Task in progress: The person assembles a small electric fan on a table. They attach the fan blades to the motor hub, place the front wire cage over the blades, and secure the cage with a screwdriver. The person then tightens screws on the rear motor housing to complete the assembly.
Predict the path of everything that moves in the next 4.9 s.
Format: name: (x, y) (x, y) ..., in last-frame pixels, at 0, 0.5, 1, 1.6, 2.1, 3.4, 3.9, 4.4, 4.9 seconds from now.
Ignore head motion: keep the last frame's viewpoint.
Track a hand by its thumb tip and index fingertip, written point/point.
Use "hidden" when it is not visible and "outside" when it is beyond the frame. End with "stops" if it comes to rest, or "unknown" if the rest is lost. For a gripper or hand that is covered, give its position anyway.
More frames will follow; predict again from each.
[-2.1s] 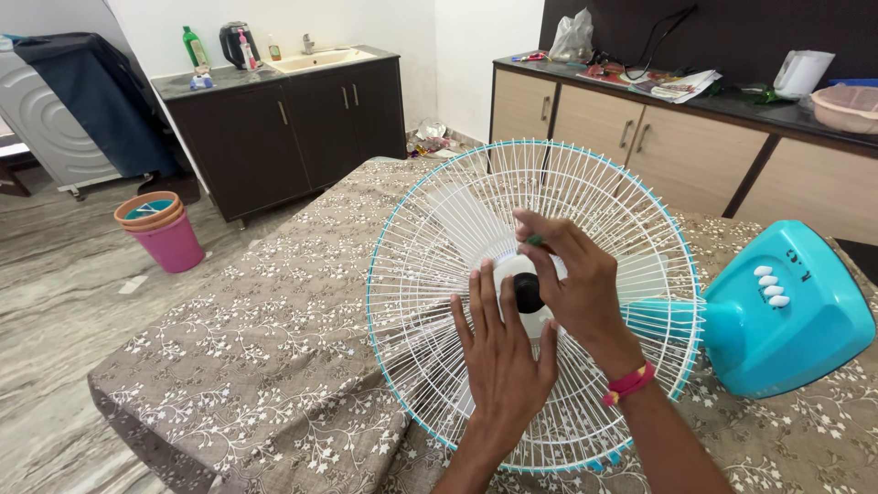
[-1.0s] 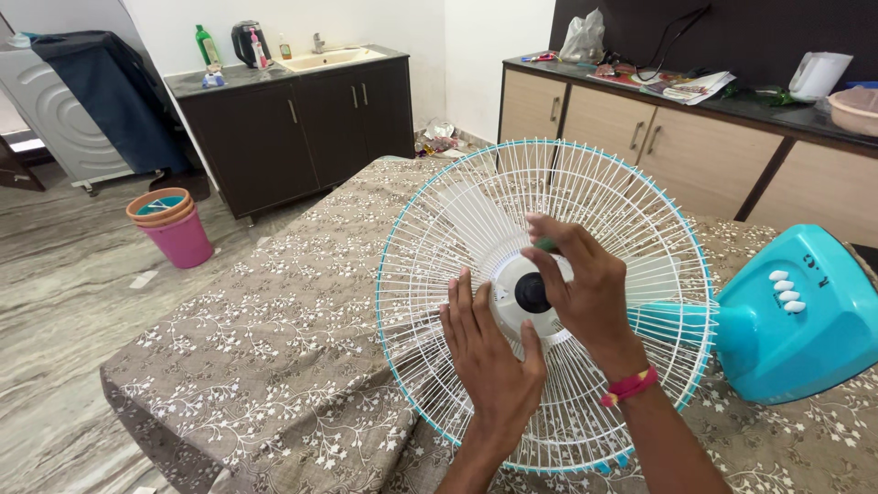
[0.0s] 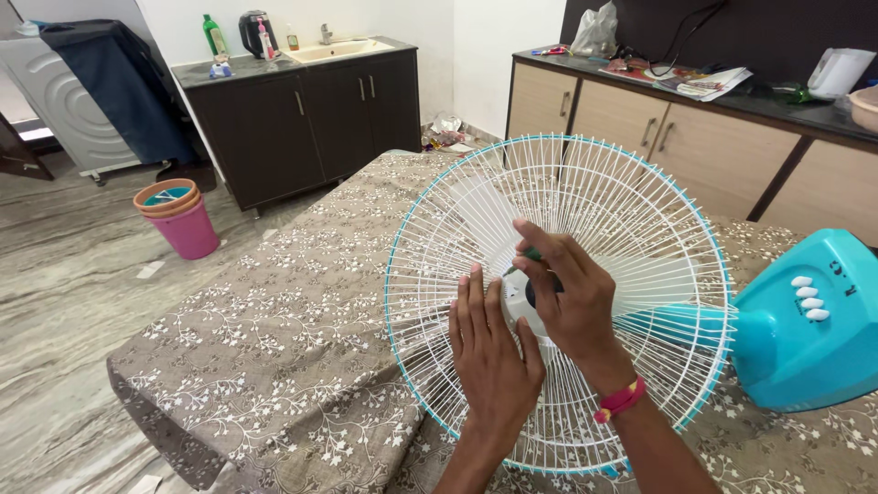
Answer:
green-handled screwdriver: (528, 258) (523, 271) (518, 282) (516, 275) hidden hidden (518, 326) stops
left hand: (522, 319)/(494, 280) (522, 322)/(490, 280) (517, 319)/(485, 281) (506, 319)/(478, 287) (499, 317)/(477, 280) (505, 329)/(482, 282) stops
right hand: (517, 256)/(519, 221) (508, 273)/(475, 247) (490, 286)/(493, 245) (498, 283)/(509, 253) (509, 311)/(499, 285) (507, 339)/(482, 320) (496, 339)/(492, 292) (513, 333)/(497, 318) (499, 336)/(502, 290)

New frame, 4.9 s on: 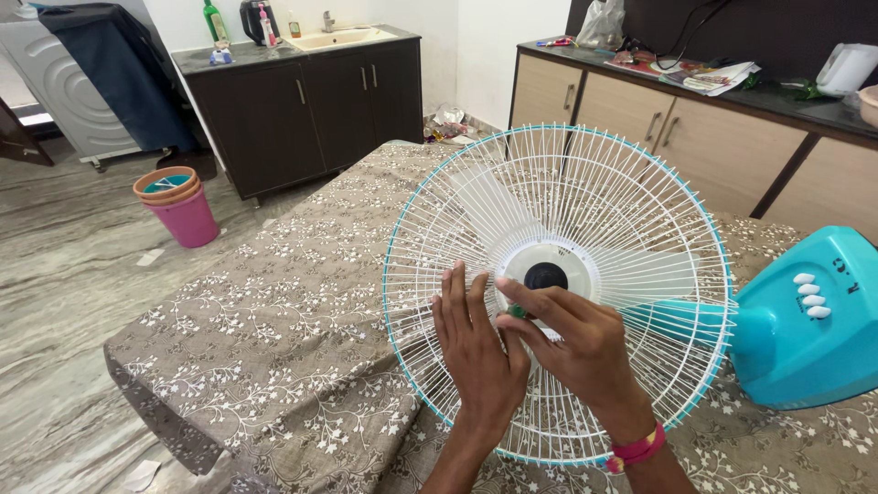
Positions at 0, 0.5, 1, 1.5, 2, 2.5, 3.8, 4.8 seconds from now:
left hand: (505, 321)/(481, 273) (508, 316)/(486, 279) (507, 318)/(506, 303) (510, 321)/(506, 307) (507, 320)/(505, 301) (513, 321)/(515, 305) (513, 324)/(510, 304) (508, 324)/(508, 305)
right hand: (498, 326)/(503, 280) (503, 323)/(508, 297) (497, 338)/(511, 293) (498, 328)/(514, 307) (504, 340)/(500, 308) (497, 323)/(526, 295) (513, 337)/(503, 314) (513, 338)/(525, 315)

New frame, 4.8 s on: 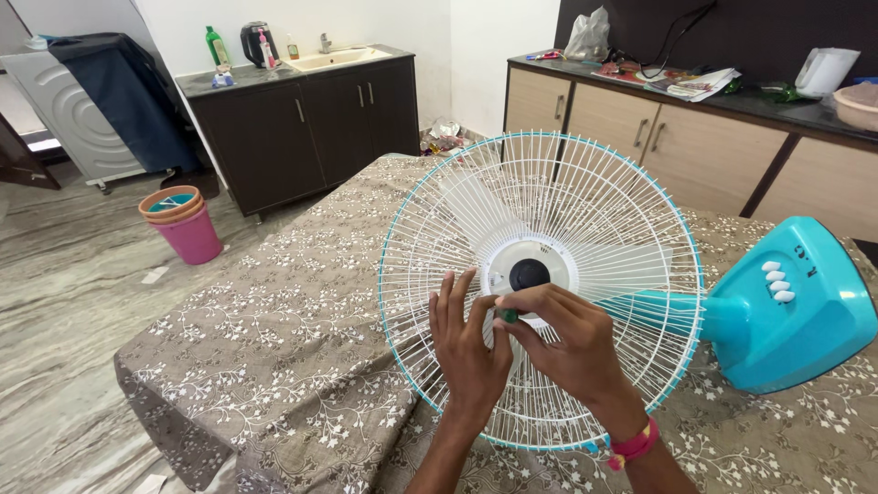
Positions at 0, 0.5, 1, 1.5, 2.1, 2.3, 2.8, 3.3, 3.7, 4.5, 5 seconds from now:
green-handled screwdriver: (509, 316) (506, 319) (503, 321) (507, 320) (513, 319) (515, 318) (505, 310) hidden hidden (505, 310) (518, 292)
left hand: (497, 318)/(496, 300) (502, 319)/(494, 297) (501, 319)/(497, 296) (506, 319)/(499, 297) (507, 326)/(501, 293) (507, 334)/(491, 292) (503, 336)/(461, 304) (499, 342)/(460, 302) (499, 346)/(461, 304) (492, 381)/(465, 335) (489, 381)/(463, 337)
right hand: (498, 327)/(508, 305) (498, 327)/(482, 306) (495, 323)/(492, 303) (508, 320)/(496, 299) (516, 322)/(502, 304) (507, 324)/(514, 305) (515, 313)/(500, 291) (504, 332)/(488, 300) (496, 328)/(491, 301) (513, 323)/(499, 293) (534, 314)/(540, 301)

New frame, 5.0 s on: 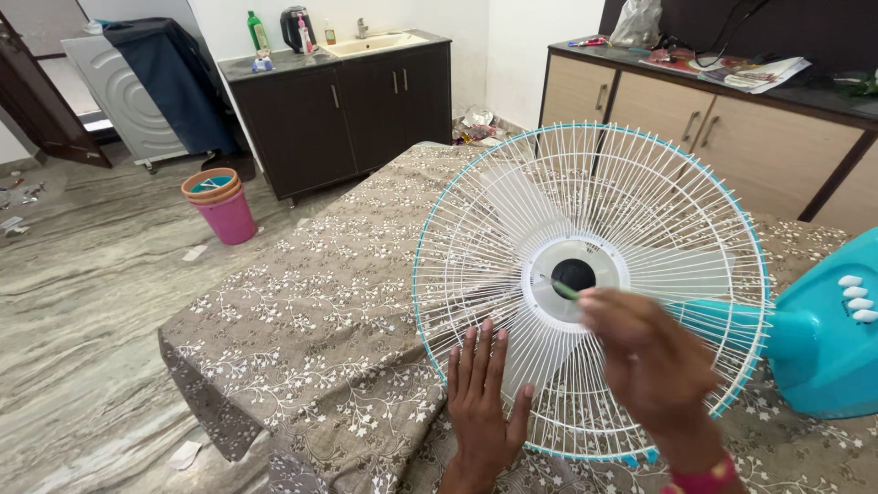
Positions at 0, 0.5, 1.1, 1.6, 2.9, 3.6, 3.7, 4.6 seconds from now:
green-handled screwdriver: (565, 291) (670, 293) (630, 313) (648, 315) (646, 271) (744, 262) (804, 244) (790, 378)
left hand: (524, 380)/(499, 332) (526, 379)/(501, 333) (526, 379)/(501, 333) (526, 379)/(501, 333) (527, 379)/(502, 333) (540, 402)/(495, 340) (557, 429)/(512, 350) (569, 451)/(550, 415)
right hand: (582, 316)/(590, 302) (681, 295)/(665, 263) (602, 318)/(629, 299) (620, 313)/(634, 302) (649, 273)/(662, 267) (734, 250)/(748, 251) (786, 254)/(819, 250) (778, 339)/(766, 357)

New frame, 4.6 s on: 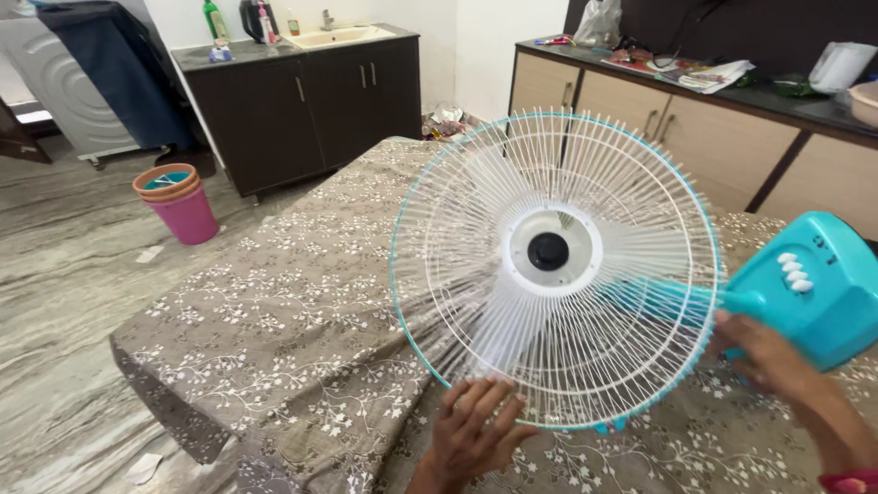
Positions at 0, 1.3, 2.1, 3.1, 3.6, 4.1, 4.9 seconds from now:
green-handled screwdriver: (734, 353) (637, 379) (641, 410) (637, 370) stops
turquoise table fan with white wire cage: (556, 257) (558, 221) (554, 227) stops
left hand: (537, 432)/(519, 399) (556, 367)/(564, 363) (557, 379)/(555, 371) stops
right hand: (724, 317)/(714, 335) (627, 331)/(608, 354) (676, 395)/(669, 397) (655, 380)/(647, 359) (649, 381)/(641, 360) (652, 386)/(643, 362) (643, 369)/(639, 373)

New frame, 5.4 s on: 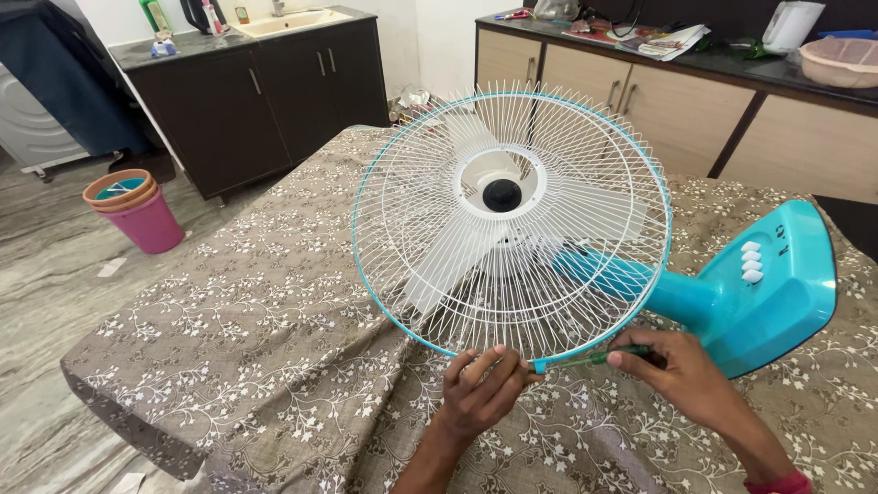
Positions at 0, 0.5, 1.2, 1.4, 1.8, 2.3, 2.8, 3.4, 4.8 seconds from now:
right hand: (608, 357)/(613, 363) (606, 362)/(613, 375) (601, 359)/(622, 388) (604, 358)/(612, 372) (604, 352)/(611, 358) (610, 357)/(614, 368) (609, 360)/(618, 376) (611, 362)/(615, 365) (609, 357)/(628, 392)

